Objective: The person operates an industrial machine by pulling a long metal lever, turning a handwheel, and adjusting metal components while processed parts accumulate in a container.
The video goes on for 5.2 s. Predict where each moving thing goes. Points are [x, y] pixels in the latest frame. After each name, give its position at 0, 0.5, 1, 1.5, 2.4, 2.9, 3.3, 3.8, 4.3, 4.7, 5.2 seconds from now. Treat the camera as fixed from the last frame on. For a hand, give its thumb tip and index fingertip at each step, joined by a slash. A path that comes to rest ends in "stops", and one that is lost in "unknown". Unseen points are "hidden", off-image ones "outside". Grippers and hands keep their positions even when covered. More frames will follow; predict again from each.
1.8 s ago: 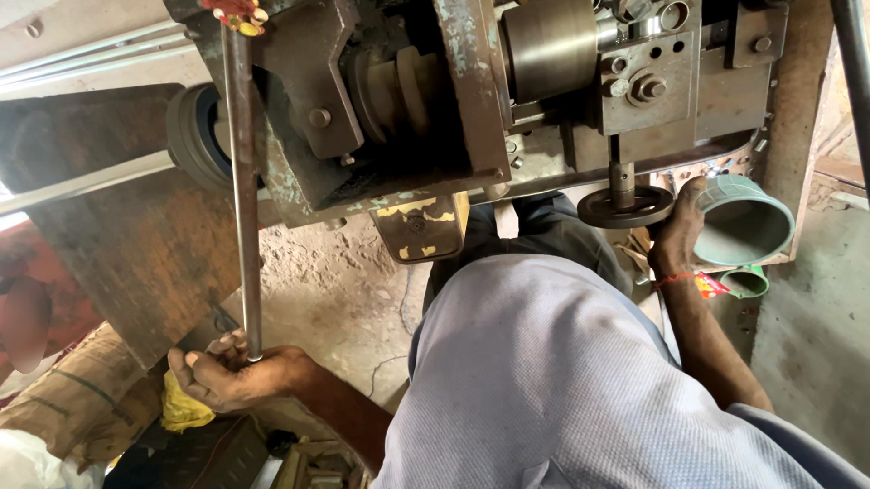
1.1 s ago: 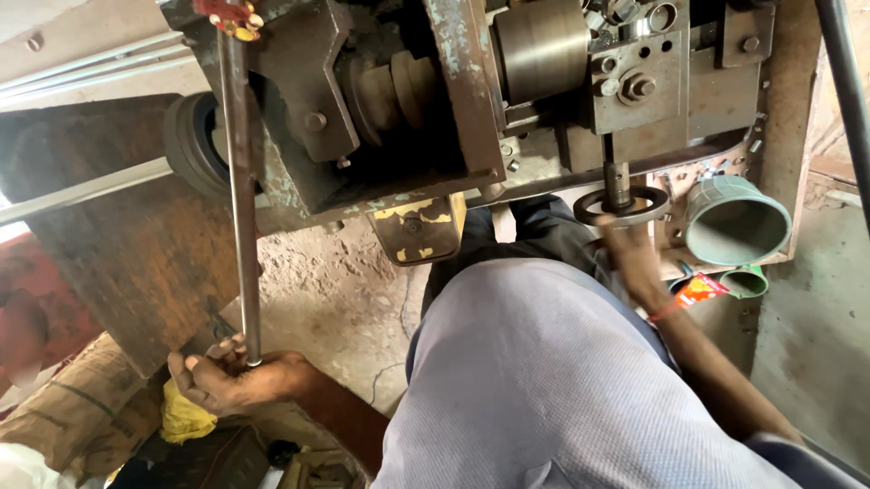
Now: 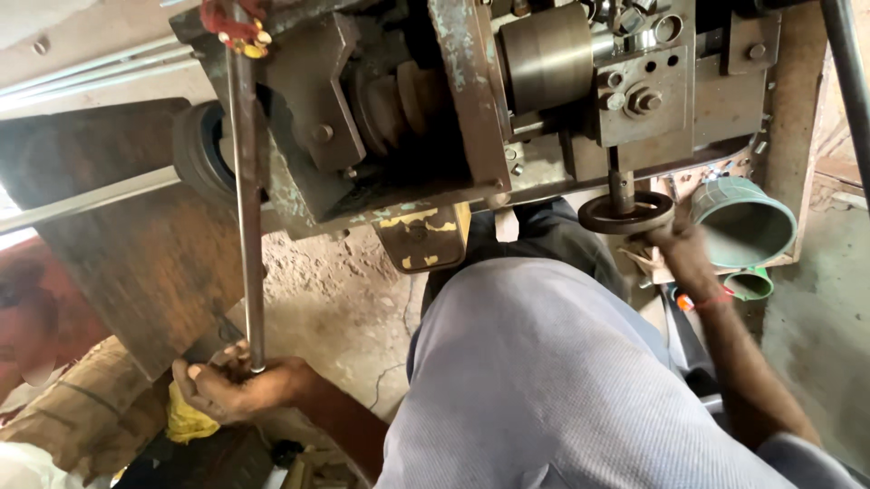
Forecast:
left hand: [196, 369]/[179, 356] [197, 371]/[182, 352] [198, 370]/[182, 352] [200, 371]/[184, 351] [220, 347]/[187, 367] [187, 371]/[170, 350] [191, 372]/[175, 352] [194, 373]/[175, 353] [188, 369]/[171, 351] [209, 370]/[184, 359] [188, 375]/[172, 357]
right hand: [626, 229]/[619, 217] [696, 197]/[656, 215] [711, 183]/[662, 204] [627, 212]/[611, 220] [599, 230]/[595, 228] [605, 221]/[599, 225] [704, 183]/[657, 210] [706, 182]/[656, 200] [594, 216]/[600, 204] [608, 234]/[604, 226] [621, 231]/[612, 223]

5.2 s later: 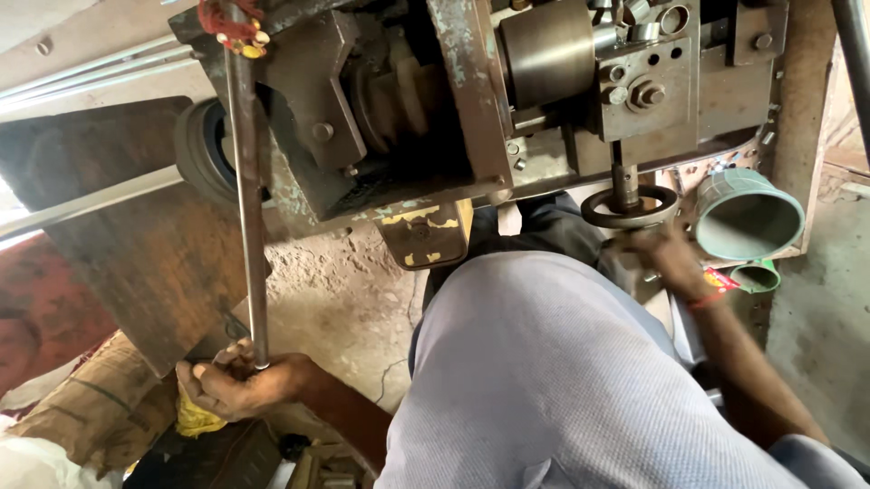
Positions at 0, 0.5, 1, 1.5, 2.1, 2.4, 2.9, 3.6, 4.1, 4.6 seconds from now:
left hand: [194, 376]/[179, 357] [194, 378]/[178, 356] [204, 371]/[185, 355] [199, 376]/[190, 352] [200, 381]/[186, 363] [244, 352]/[209, 378] [194, 379]/[180, 354] [202, 376]/[188, 354] [205, 379]/[193, 354] [203, 366]/[183, 358]
right hand: [625, 230]/[616, 222] [676, 202]/[642, 210] [714, 187]/[665, 206] [693, 196]/[648, 208] [620, 251]/[608, 250] [629, 224]/[623, 210] [619, 221]/[617, 211] [709, 185]/[655, 201] [647, 211]/[631, 219] [621, 235]/[615, 236]

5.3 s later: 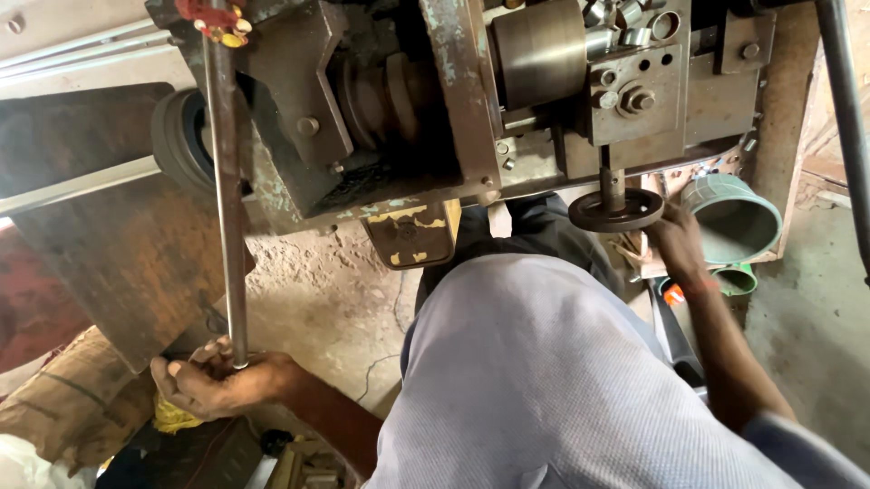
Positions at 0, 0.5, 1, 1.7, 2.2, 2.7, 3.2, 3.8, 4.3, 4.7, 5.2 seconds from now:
left hand: [176, 376]/[161, 350] [178, 372]/[165, 350] [194, 355]/[167, 354] [175, 371]/[158, 349] [210, 358]/[173, 362] [170, 371]/[153, 351] [174, 373]/[156, 351] [178, 374]/[161, 352] [189, 369]/[166, 358] [175, 372]/[161, 353] [173, 374]/[155, 353]
right hand: [619, 220]/[609, 213] [688, 198]/[646, 209] [695, 185]/[644, 209] [621, 227]/[615, 230] [591, 234]/[589, 226] [605, 223]/[598, 217] [693, 191]/[647, 206] [603, 223]/[597, 235] [609, 243]/[603, 242] [591, 234]/[587, 226] [610, 222]/[592, 224]

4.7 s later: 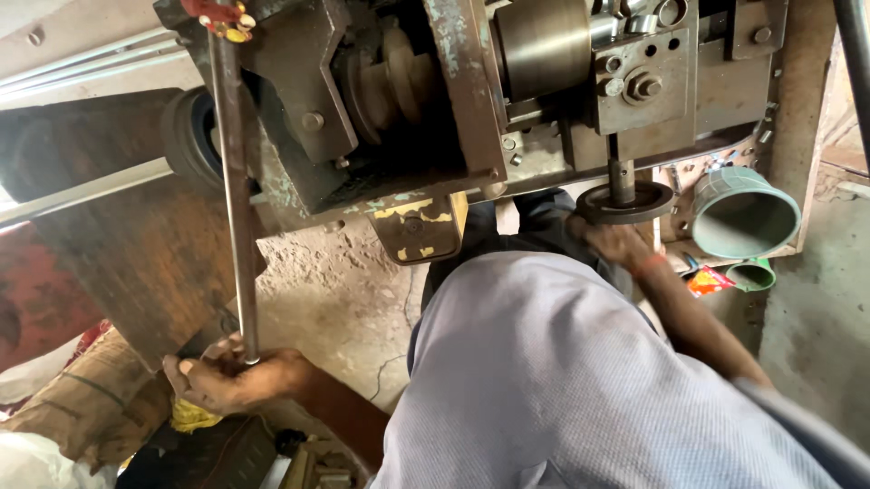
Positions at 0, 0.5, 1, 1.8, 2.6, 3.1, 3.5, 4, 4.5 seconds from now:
right hand: [598, 229]/[595, 220] [617, 216]/[599, 219] [710, 185]/[673, 210] [624, 215]/[623, 209] [608, 227]/[597, 227] [668, 200]/[633, 208] [702, 185]/[660, 216] [668, 198]/[644, 215] [629, 234]/[620, 234]

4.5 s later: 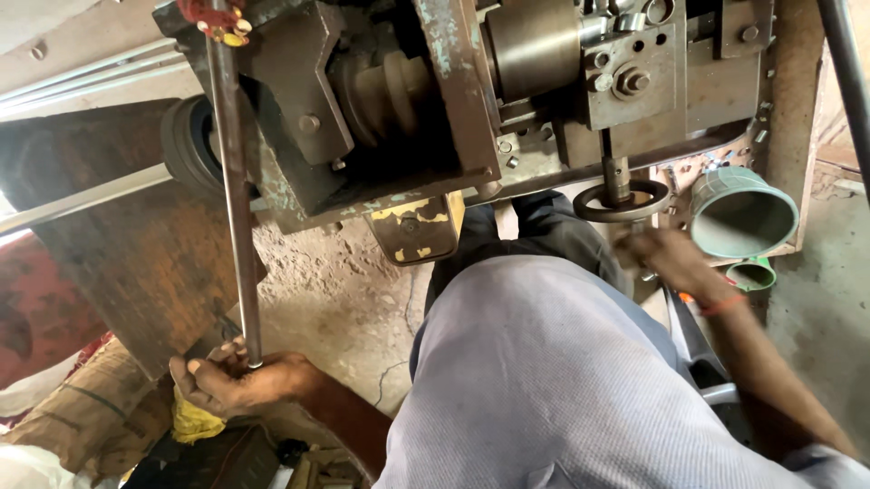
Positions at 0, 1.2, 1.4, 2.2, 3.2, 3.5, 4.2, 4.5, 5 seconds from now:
left hand: [193, 369]/[173, 354] [195, 368]/[179, 350] [194, 367]/[178, 351] [195, 372]/[178, 353] [191, 376]/[179, 352] [192, 372]/[187, 348] [190, 371]/[183, 346] [191, 371]/[183, 348] [213, 358]/[190, 354]
right hand: [630, 234]/[620, 234] [696, 189]/[654, 202] [699, 178]/[653, 209] [646, 206]/[627, 221] [596, 231]/[590, 227] [624, 211]/[615, 212] [702, 183]/[659, 210] [704, 180]/[656, 193] [627, 213]/[620, 209]

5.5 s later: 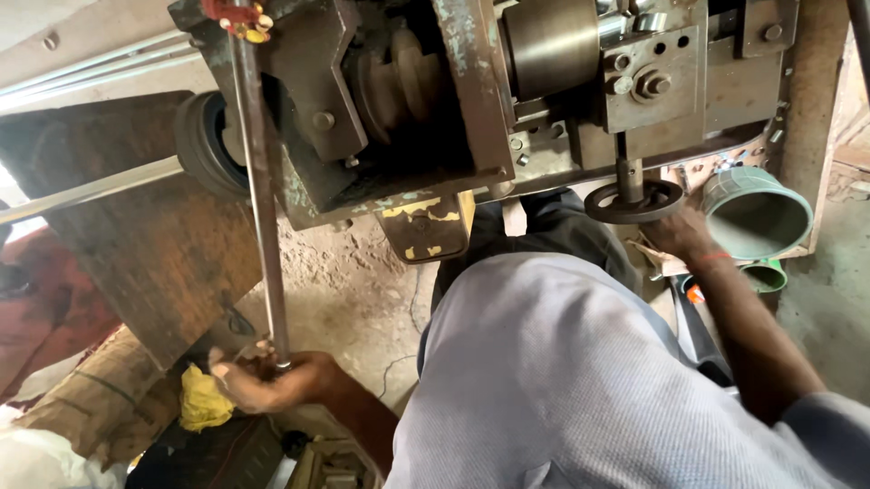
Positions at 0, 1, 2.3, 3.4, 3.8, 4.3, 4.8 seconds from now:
left hand: [250, 350]/[217, 369] [198, 364]/[194, 342] [256, 346]/[221, 372] [192, 368]/[195, 341] [190, 369]/[194, 341] [216, 360]/[196, 352] [236, 353]/[198, 375]
right hand: [623, 214]/[614, 203] [713, 183]/[667, 205] [624, 218]/[619, 209] [712, 182]/[663, 193] [715, 182]/[669, 201] [607, 219]/[605, 228] [609, 231]/[600, 226]

